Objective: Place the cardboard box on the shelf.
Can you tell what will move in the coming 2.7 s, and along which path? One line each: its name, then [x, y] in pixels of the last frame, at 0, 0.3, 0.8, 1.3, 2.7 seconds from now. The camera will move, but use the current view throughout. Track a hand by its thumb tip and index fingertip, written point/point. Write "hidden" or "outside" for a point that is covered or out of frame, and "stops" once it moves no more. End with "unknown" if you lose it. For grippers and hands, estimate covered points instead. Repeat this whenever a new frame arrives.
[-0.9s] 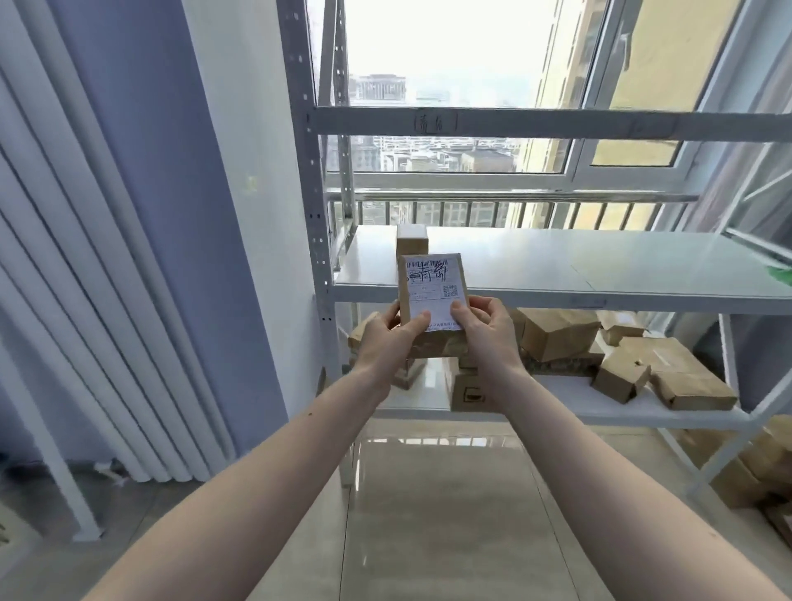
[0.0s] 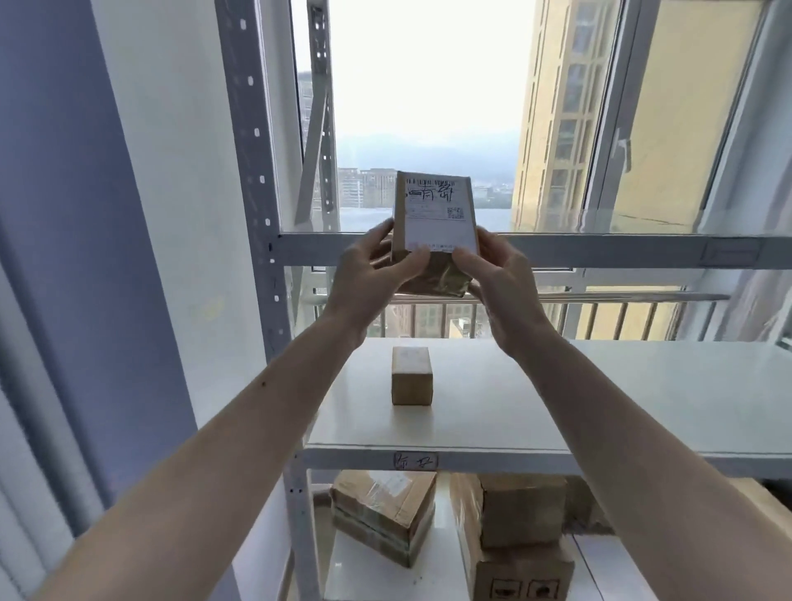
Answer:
cardboard box with white shipping label: [436, 232] [438, 172] [427, 191] [428, 200] [422, 197]
left hand: [425, 251]/[405, 217] [431, 193]/[406, 152] [420, 204]/[415, 180] [432, 208]/[402, 194] [414, 212]/[402, 202]
right hand: [453, 254]/[449, 229] [456, 178]/[449, 166] [443, 163]/[438, 179] [430, 183]/[443, 191] [423, 207]/[436, 208]

